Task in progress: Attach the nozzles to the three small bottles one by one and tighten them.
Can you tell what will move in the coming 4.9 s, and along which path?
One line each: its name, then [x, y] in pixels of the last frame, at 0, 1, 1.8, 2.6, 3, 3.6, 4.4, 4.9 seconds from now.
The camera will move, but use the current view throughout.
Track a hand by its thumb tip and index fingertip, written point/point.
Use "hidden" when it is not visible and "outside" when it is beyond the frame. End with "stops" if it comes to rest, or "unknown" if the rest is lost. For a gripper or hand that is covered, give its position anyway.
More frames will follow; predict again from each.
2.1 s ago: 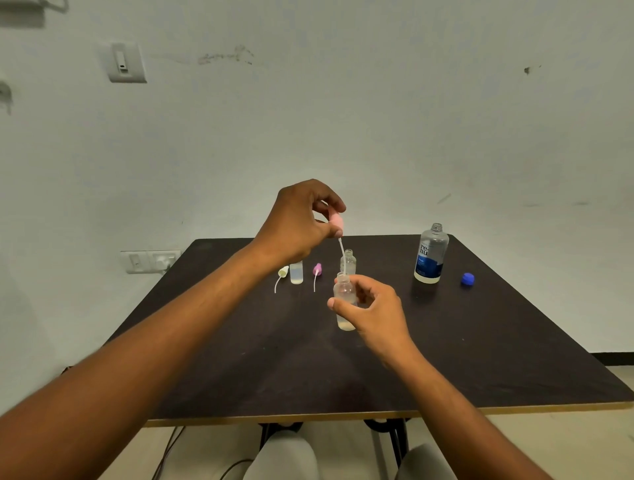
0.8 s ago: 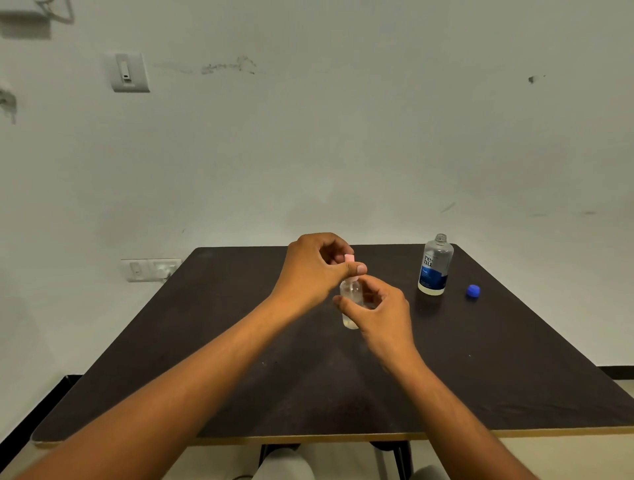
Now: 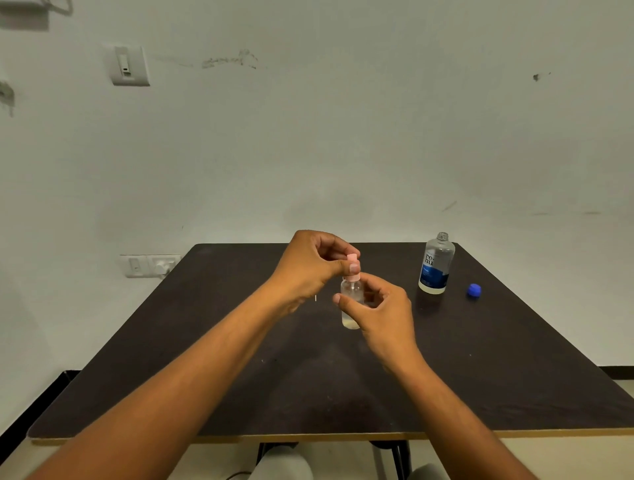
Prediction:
pink spray nozzle: [354, 266] [356, 259] [356, 262] [374, 226] [369, 224] stops
small slim clear bottle: [352, 304] [353, 297] [352, 303] [371, 249] [367, 242] stops
left hand: [359, 266]/[357, 255] [363, 259]/[362, 241] [360, 267]/[354, 255] [336, 238]/[330, 215] [335, 232]/[329, 212] [327, 236]/[322, 220] [333, 242]/[327, 218] [332, 251]/[329, 225]
right hand: [335, 294]/[344, 272] [337, 286]/[344, 267] [341, 294]/[343, 272] [363, 242]/[368, 233] [360, 237]/[366, 231] [357, 237]/[364, 231] [358, 246]/[373, 236] [344, 272]/[366, 250]

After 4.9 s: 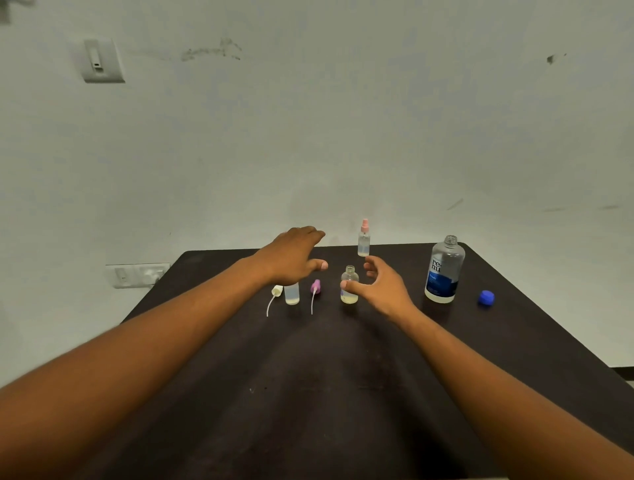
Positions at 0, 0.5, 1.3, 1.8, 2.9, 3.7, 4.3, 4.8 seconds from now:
purple spray nozzle: [316, 287] [316, 287] [318, 287] [348, 276] [349, 286] [345, 312] [348, 316] [347, 307]
small clear bottle with purple label: [350, 285] [349, 285] [370, 272] [378, 295] [345, 368] [352, 357] stops
left hand: [327, 262]/[323, 232] [330, 272]/[331, 257] [318, 288]/[321, 283] [348, 286]/[353, 270] [354, 304]/[358, 266] [359, 320]/[350, 287] [364, 298]/[359, 273] [367, 306]/[361, 258]
right hand: [341, 284]/[366, 258] [339, 287]/[347, 273] [359, 273]/[367, 258] [364, 296]/[375, 279] [323, 370]/[336, 335] [329, 356]/[338, 316] [326, 351]/[340, 319] [324, 350]/[338, 307]

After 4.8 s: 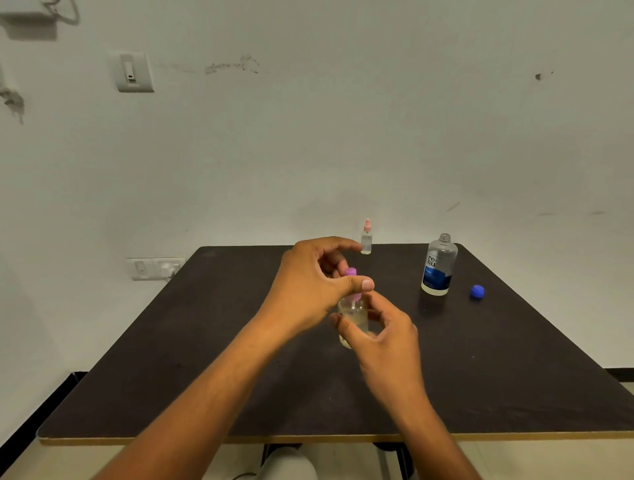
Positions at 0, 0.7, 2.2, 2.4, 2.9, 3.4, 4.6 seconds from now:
purple spray nozzle: [352, 282] [351, 286] [336, 230] [332, 227] stops
small clear bottle with purple label: [353, 320] [349, 329] [333, 249] [330, 244] stops
left hand: [368, 280]/[364, 243] [365, 298]/[362, 249] [305, 230]/[298, 215] [303, 233]/[297, 219] [301, 241]/[296, 226] [289, 242]/[283, 225] [282, 266]/[280, 255]
right hand: [333, 317]/[344, 283] [333, 327]/[334, 294] [332, 246]/[333, 235] [330, 243]/[331, 233] [330, 244]/[333, 233] [326, 253]/[337, 238] [286, 280]/[295, 265]

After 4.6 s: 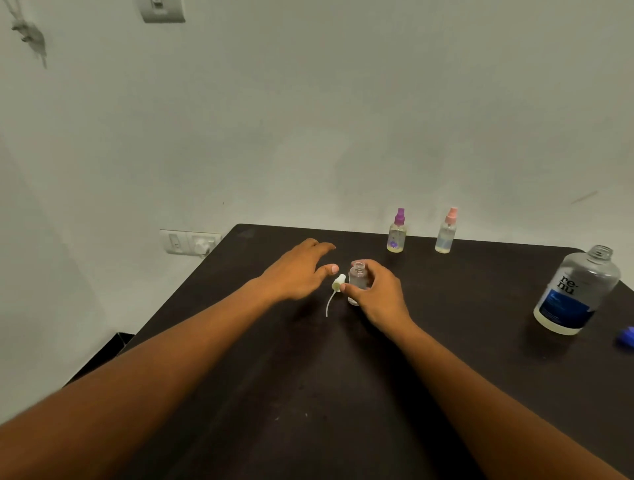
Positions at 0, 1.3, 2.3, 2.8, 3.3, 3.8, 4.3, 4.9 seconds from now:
white spray nozzle: [339, 283] [384, 278] [519, 377] [522, 381] [550, 388] [535, 367] [539, 381] [542, 377]
small slim clear bottle: [358, 282] [421, 362] [479, 434] [481, 428] [504, 433] [499, 434] [489, 440] [496, 447]
left hand: [336, 267]/[333, 249] [396, 278]/[390, 256] [527, 383]/[514, 315] [506, 371]/[530, 317] [541, 331]/[531, 225] [561, 358]/[502, 183] [543, 383]/[521, 216] [535, 384]/[507, 219]
right hand: [340, 286]/[352, 266] [395, 362]/[404, 323] [440, 427]/[450, 368] [441, 416]/[454, 353] [455, 411]/[477, 360] [449, 411]/[473, 355] [448, 421]/[458, 353] [450, 420]/[458, 351]

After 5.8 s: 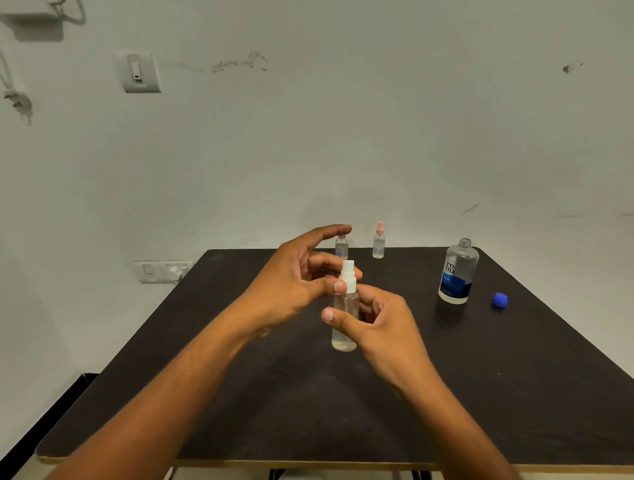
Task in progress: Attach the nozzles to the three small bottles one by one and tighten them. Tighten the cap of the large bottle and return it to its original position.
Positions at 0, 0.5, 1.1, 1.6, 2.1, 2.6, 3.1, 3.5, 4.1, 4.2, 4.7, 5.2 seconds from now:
white spray nozzle: [348, 276] [338, 263] [327, 245] [317, 232] [306, 234] stops
small slim clear bottle: [345, 322] [338, 295] [326, 266] [315, 249] [306, 251] stops
left hand: [345, 280]/[348, 228] [304, 261]/[300, 241] [301, 256]/[292, 235] [295, 246]/[287, 228] [291, 251]/[284, 234] [295, 254]/[285, 233] [326, 266]/[314, 235] [378, 272]/[365, 237] [427, 279]/[410, 246] [432, 279]/[415, 246] [452, 280]/[432, 243] [469, 279]/[438, 244]
right hand: [325, 312]/[329, 292] [321, 290]/[328, 275] [313, 262]/[324, 250] [304, 245]/[314, 237] [297, 250]/[306, 241] [309, 257]/[326, 242] [343, 281]/[363, 248] [408, 290]/[435, 248] [473, 290]/[503, 254] [475, 292]/[507, 256] [478, 300]/[496, 271] [491, 301]/[489, 297]

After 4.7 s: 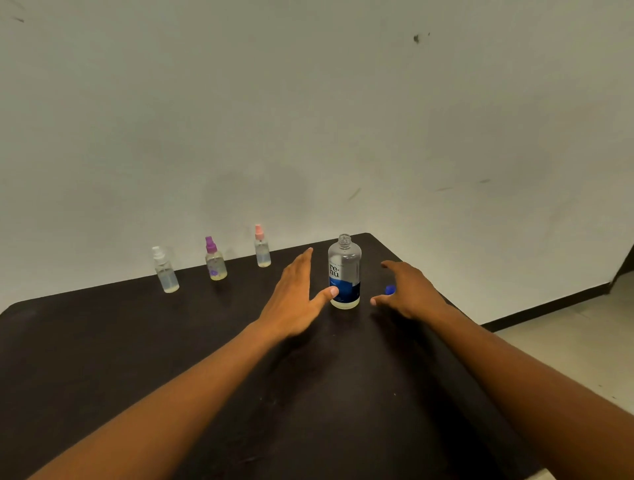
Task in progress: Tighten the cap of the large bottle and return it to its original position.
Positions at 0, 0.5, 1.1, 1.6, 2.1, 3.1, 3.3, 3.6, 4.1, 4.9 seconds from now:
large clear bottle with blue label: [345, 273] [345, 273] [347, 274] [326, 292] [254, 385] [197, 431] [209, 457] [193, 443] [184, 442] [175, 412]
blue bottle cap: [389, 290] [389, 290] [381, 286] [373, 281] [251, 296] [134, 354] [162, 399] [148, 378] [143, 383] [123, 341]
left hand: [336, 287]/[310, 246] [353, 282]/[319, 244] [366, 283]/[351, 263] [347, 306]/[334, 278] [288, 418]/[255, 330] [237, 454]/[190, 379] [245, 474]/[203, 404] [230, 459]/[192, 388] [220, 449]/[179, 393] [210, 421]/[168, 356]
right hand: [370, 300]/[383, 262] [383, 297]/[382, 292] [382, 296]/[381, 293] [364, 287]/[360, 273] [247, 311]/[228, 269] [128, 361]/[102, 323] [122, 395]/[156, 362] [117, 392]/[145, 339] [104, 376]/[155, 345] [112, 340]/[114, 304]

